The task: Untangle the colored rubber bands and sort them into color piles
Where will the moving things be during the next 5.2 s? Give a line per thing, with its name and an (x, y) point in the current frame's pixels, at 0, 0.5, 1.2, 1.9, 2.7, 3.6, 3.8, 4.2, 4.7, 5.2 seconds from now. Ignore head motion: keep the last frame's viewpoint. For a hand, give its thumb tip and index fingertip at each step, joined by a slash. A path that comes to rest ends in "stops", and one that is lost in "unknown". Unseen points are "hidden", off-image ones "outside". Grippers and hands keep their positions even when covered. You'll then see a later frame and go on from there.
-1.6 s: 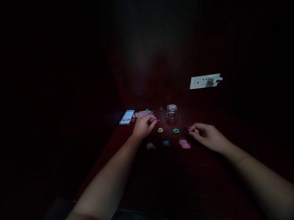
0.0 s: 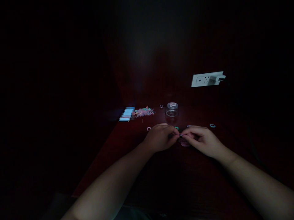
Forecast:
purple rubber band: (181, 136) (180, 136) (181, 135) (180, 138) (180, 139) (206, 137) (206, 137) hidden hidden hidden
left hand: (178, 137)/(178, 136) (177, 137)/(177, 136) (176, 137)/(175, 136) (177, 138)/(177, 138) (178, 139)/(178, 139) (170, 134)/(169, 134) (170, 134)/(170, 135) (162, 125)/(162, 127) (139, 121)/(140, 121) (141, 124)/(144, 123)
right hand: (183, 137)/(181, 138) (183, 136)/(182, 138) (184, 136)/(183, 137) (182, 138)/(182, 140) (182, 138)/(182, 141) (209, 136)/(207, 138) (209, 137)/(207, 139) (213, 124)/(211, 126) (213, 116)/(213, 123) (208, 118)/(207, 124)

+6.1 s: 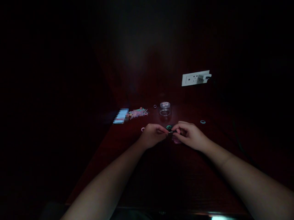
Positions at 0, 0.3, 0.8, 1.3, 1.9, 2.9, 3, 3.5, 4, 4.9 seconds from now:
left hand: (167, 134)/(167, 133) (168, 135)/(169, 133) (170, 136)/(170, 134) (171, 137)/(170, 133) (171, 137)/(170, 137) (170, 134)/(171, 135) (170, 134)/(172, 134) (171, 136)/(173, 135) (172, 135)/(173, 135) (170, 137)/(170, 137)
right hand: (173, 133)/(172, 133) (174, 133)/(174, 135) (174, 133)/(174, 134) (174, 134)/(176, 136) (173, 136)/(178, 139) (173, 136)/(175, 136) (173, 138)/(174, 136) (173, 137)/(175, 138) stops

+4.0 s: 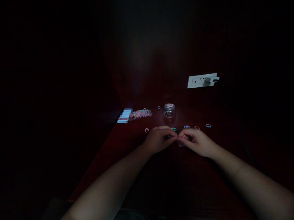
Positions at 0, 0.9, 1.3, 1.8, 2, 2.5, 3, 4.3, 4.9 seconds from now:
yellow rubber band: (178, 138) (177, 139) (177, 139) (177, 139) (177, 139) (154, 132) (147, 141) hidden hidden
left hand: (177, 138)/(178, 138) (174, 140)/(175, 140) (174, 140)/(173, 141) (173, 140)/(173, 141) (173, 140)/(173, 141) (154, 132)/(155, 134) (144, 140)/(146, 141) (141, 121)/(140, 117) (139, 116)/(140, 116)

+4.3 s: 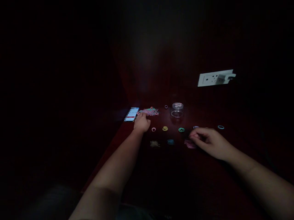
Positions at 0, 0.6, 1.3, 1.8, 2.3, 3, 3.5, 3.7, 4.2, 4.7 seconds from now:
left hand: (148, 120)/(147, 115) (146, 114)/(147, 115) (158, 120)/(159, 119) (157, 121)/(160, 119) (155, 119)/(157, 117) (154, 116)/(156, 115) (152, 114)/(152, 114) (153, 114)/(152, 114) (161, 123)/(161, 122) (155, 115)/(155, 115)

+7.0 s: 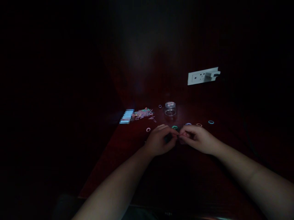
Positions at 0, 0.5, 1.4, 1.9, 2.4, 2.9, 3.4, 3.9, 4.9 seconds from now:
blue rubber band: (178, 135) (178, 135) (177, 137) (175, 135) (178, 137) (177, 139) (161, 135) (164, 138) hidden
left hand: (176, 138)/(179, 136) (174, 138)/(177, 135) (175, 137)/(175, 137) (170, 135)/(169, 136) (176, 140)/(177, 138) (174, 140)/(173, 140) (159, 136)/(160, 136) (163, 139)/(164, 140) (152, 125)/(155, 119)

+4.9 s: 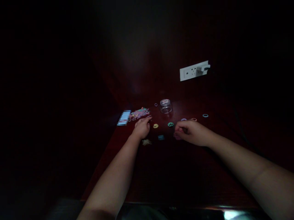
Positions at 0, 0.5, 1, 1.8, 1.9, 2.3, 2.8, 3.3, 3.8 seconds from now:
pink rubber band: hidden hidden (147, 122) (160, 122) (165, 125) (173, 131) (173, 131) stops
left hand: (149, 124)/(152, 118) (143, 124)/(146, 115) (144, 125)/(148, 121) (160, 124)/(159, 123) (165, 127)/(162, 126) (173, 134)/(172, 133) (173, 135)/(171, 130) (174, 136)/(174, 132) (171, 134)/(171, 134)
right hand: (175, 133)/(178, 136) (176, 133)/(179, 136) (176, 132)/(179, 136) (175, 133)/(178, 135) (175, 133)/(176, 134) (174, 133)/(173, 133) (174, 132)/(175, 133) (174, 132)/(176, 135) (175, 132)/(177, 135)

